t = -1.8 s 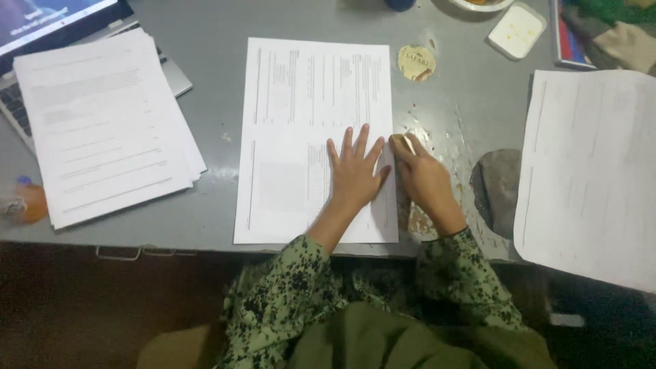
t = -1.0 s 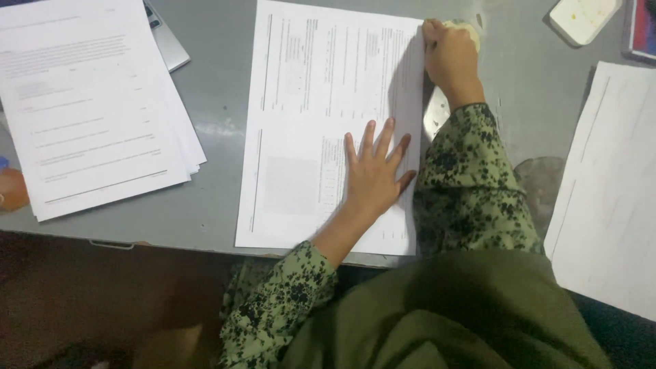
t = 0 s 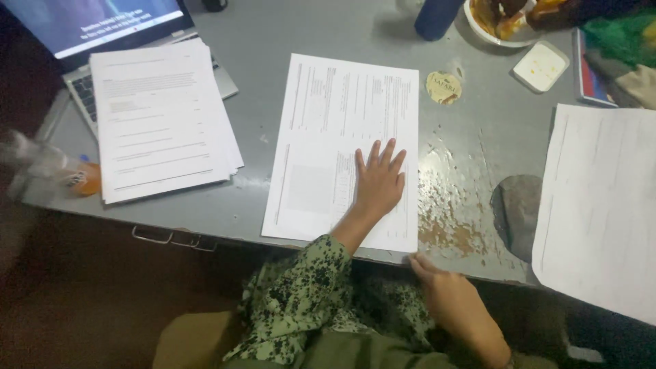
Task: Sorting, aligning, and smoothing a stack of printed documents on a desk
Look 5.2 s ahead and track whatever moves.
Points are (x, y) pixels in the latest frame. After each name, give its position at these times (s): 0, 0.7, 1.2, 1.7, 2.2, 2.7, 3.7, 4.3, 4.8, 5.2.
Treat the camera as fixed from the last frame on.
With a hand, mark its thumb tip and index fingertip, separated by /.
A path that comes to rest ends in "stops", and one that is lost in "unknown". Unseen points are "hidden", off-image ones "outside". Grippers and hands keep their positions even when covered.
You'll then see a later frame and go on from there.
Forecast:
folded printed sheet: (344, 152) (371, 185) (382, 186) (394, 169) (398, 160) (411, 155) (366, 166) (373, 168) (375, 166) (382, 164)
left hand: (402, 175)/(404, 152) (416, 239)/(424, 219) (344, 211)/(330, 187) (336, 197)/(316, 170) (335, 183)/(306, 157) (342, 167)/(321, 135) (325, 214)/(317, 194) (329, 230)/(328, 204) (330, 225)/(330, 199) (336, 225)/(335, 200)
right hand: (428, 286)/(408, 264) (491, 185)/(507, 169) (467, 164)/(500, 155) (466, 160)/(516, 152) (469, 161)/(488, 160) (504, 160)/(504, 165) (368, 236)/(352, 217) (362, 241)/(353, 233) (358, 249)/(351, 239) (360, 247)/(358, 240)

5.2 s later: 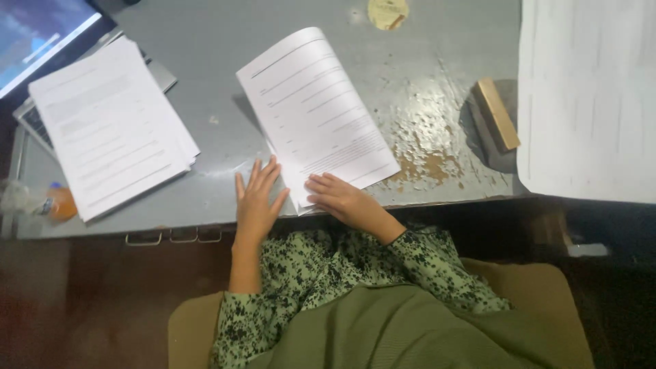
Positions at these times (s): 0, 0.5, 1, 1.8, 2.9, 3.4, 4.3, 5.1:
folded printed sheet: (317, 118) (322, 116) (323, 116) (321, 117) (322, 118) (318, 118) (316, 122) (337, 120)
left hand: (290, 191)/(283, 167) (291, 189)/(285, 163) (288, 188)/(283, 163) (286, 186)/(280, 162) (344, 173)/(361, 152) (347, 184)/(355, 167) (371, 220)/(363, 180) (355, 226)/(352, 196)
right hand: (314, 206)/(310, 200) (310, 206)/(307, 201) (309, 206)/(308, 201) (307, 210)/(305, 205) (313, 220)/(322, 216) (351, 204)/(348, 196) (370, 201)/(364, 179) (443, 127)/(460, 108)

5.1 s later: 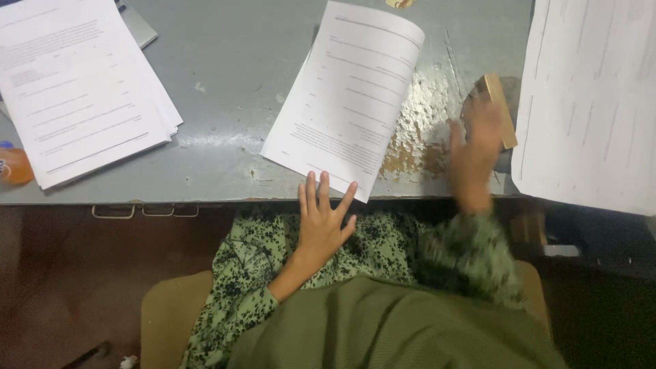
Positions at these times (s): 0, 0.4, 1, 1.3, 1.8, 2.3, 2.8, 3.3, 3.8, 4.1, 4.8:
folded printed sheet: (346, 100) (347, 101) (350, 99) (351, 91) (353, 98) (344, 102) (329, 103) (328, 110) (328, 108) (331, 103) (330, 115)
wooden block: (500, 111) (466, 138) (410, 183) (394, 202) (434, 153) (431, 138) (476, 146) (476, 146) (446, 131) (336, 162) (402, 118)
left hand: (353, 213)/(355, 183) (352, 213)/(353, 184) (352, 215)/(348, 181) (355, 215)/(353, 181) (353, 213)/(353, 181) (357, 213)/(342, 181) (316, 192)/(308, 181) (330, 188)/(325, 160) (331, 186)/(323, 156) (333, 187)/(314, 148) (333, 187)/(317, 151)
right hand: (452, 119)/(474, 102) (424, 137)/(416, 131) (392, 175)/(379, 159) (378, 197)/(363, 186) (420, 151)/(418, 137) (431, 141)/(427, 133) (339, 176)/(327, 158) (337, 187)/(325, 168) (445, 128)/(438, 121) (334, 170)/(321, 152) (394, 116)/(388, 93)

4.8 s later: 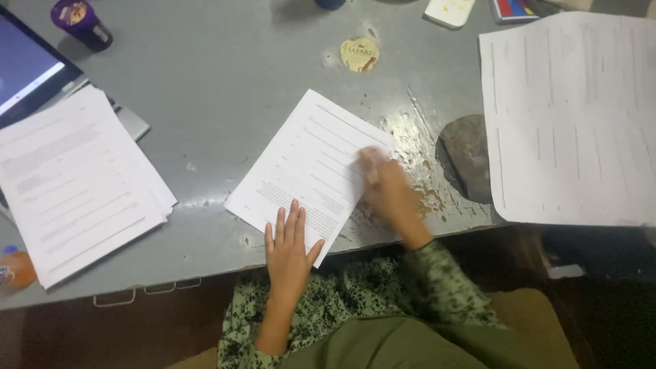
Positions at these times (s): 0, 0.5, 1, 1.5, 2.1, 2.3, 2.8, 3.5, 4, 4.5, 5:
folded printed sheet: (312, 174) (310, 173) (311, 171) (278, 171) (276, 168) (278, 168) (273, 191) (268, 184) (274, 183) (267, 188) (270, 190)
wooden block: (377, 169) (335, 156) hidden hidden hidden hidden hidden hidden hidden hidden hidden
left hand: (324, 242)/(303, 210) (323, 243)/(302, 210) (325, 237)/(305, 207) (341, 198)/(314, 180) (341, 197)/(329, 171) (342, 196)/(331, 171) (340, 222)/(327, 196) (331, 218)/(322, 188) (337, 220)/(327, 193) (326, 219)/(318, 190) (330, 220)/(324, 194)
right hand: (371, 167)/(362, 147) (326, 171)/(318, 146) (411, 85)/(406, 91) (367, 187)/(364, 181) (341, 174)/(333, 167) (364, 212)/(352, 203) (347, 214)/(336, 193) (290, 110)/(278, 102) (304, 154)/(292, 142) (303, 123)/(290, 112) (379, 251)/(356, 232)

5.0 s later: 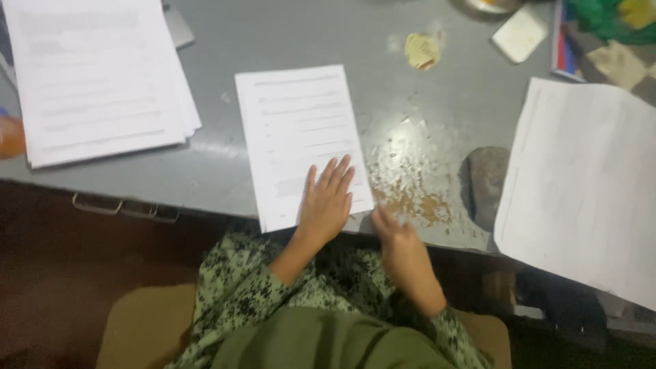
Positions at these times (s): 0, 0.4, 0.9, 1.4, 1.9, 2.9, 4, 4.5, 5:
folded printed sheet: (303, 146) (308, 151) (317, 191) (286, 327) (306, 163) (318, 166) (294, 105) (104, 65) (104, 65)
wooden block: hidden (424, 201) (440, 202) stops
left hand: (351, 195)/(354, 168) (365, 241)/(360, 188) (279, 252)/(322, 252) (178, 364)/(167, 362) (176, 159)/(158, 142) (313, 237)/(310, 235) (87, 162)/(78, 146) (70, 165)/(45, 151) (87, 147)/(36, 130)
right hand: (389, 238)/(373, 214) (421, 214)/(416, 185) (418, 204)/(386, 211) (356, 257)/(334, 230) (374, 219)/(380, 208) (407, 224)/(386, 210) (346, 183)/(356, 162) (159, 130)/(176, 108) (249, 168)/(251, 139)

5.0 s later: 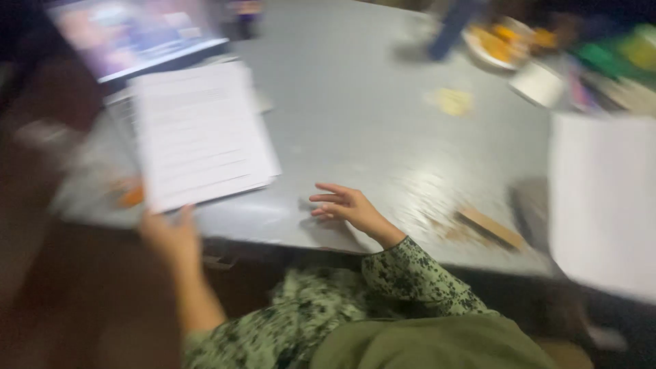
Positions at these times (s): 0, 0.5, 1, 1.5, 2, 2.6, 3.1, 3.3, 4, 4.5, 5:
wooden block: (490, 227) (500, 226) (372, 233) (256, 209) (256, 204) (262, 208) stops
large unfolded printed sheet: (607, 205) (607, 205) (607, 205) (607, 205) (630, 199) (541, 207) (418, 195) (412, 194) (413, 193) (424, 188) (429, 189)
left hand: (191, 204)/(158, 194) (261, 187)/(249, 180) (366, 237)/(364, 233) (251, 207)/(245, 212) (251, 210)/(247, 209) (310, 219)/(307, 203) (378, 233)/(376, 210) (378, 236)/(376, 212) (372, 239)/(368, 216) (368, 246)/(356, 206) (368, 246)/(358, 209)
right hand: (325, 205)/(322, 182) (495, 234)/(498, 226) (400, 273)/(398, 256) (581, 270)/(578, 237) (593, 277)/(578, 254) (502, 260)/(485, 251) (426, 297)/(416, 292) (466, 253)/(482, 234) (484, 224)/(512, 215) (489, 222)/(512, 202) (464, 195)/(504, 185)

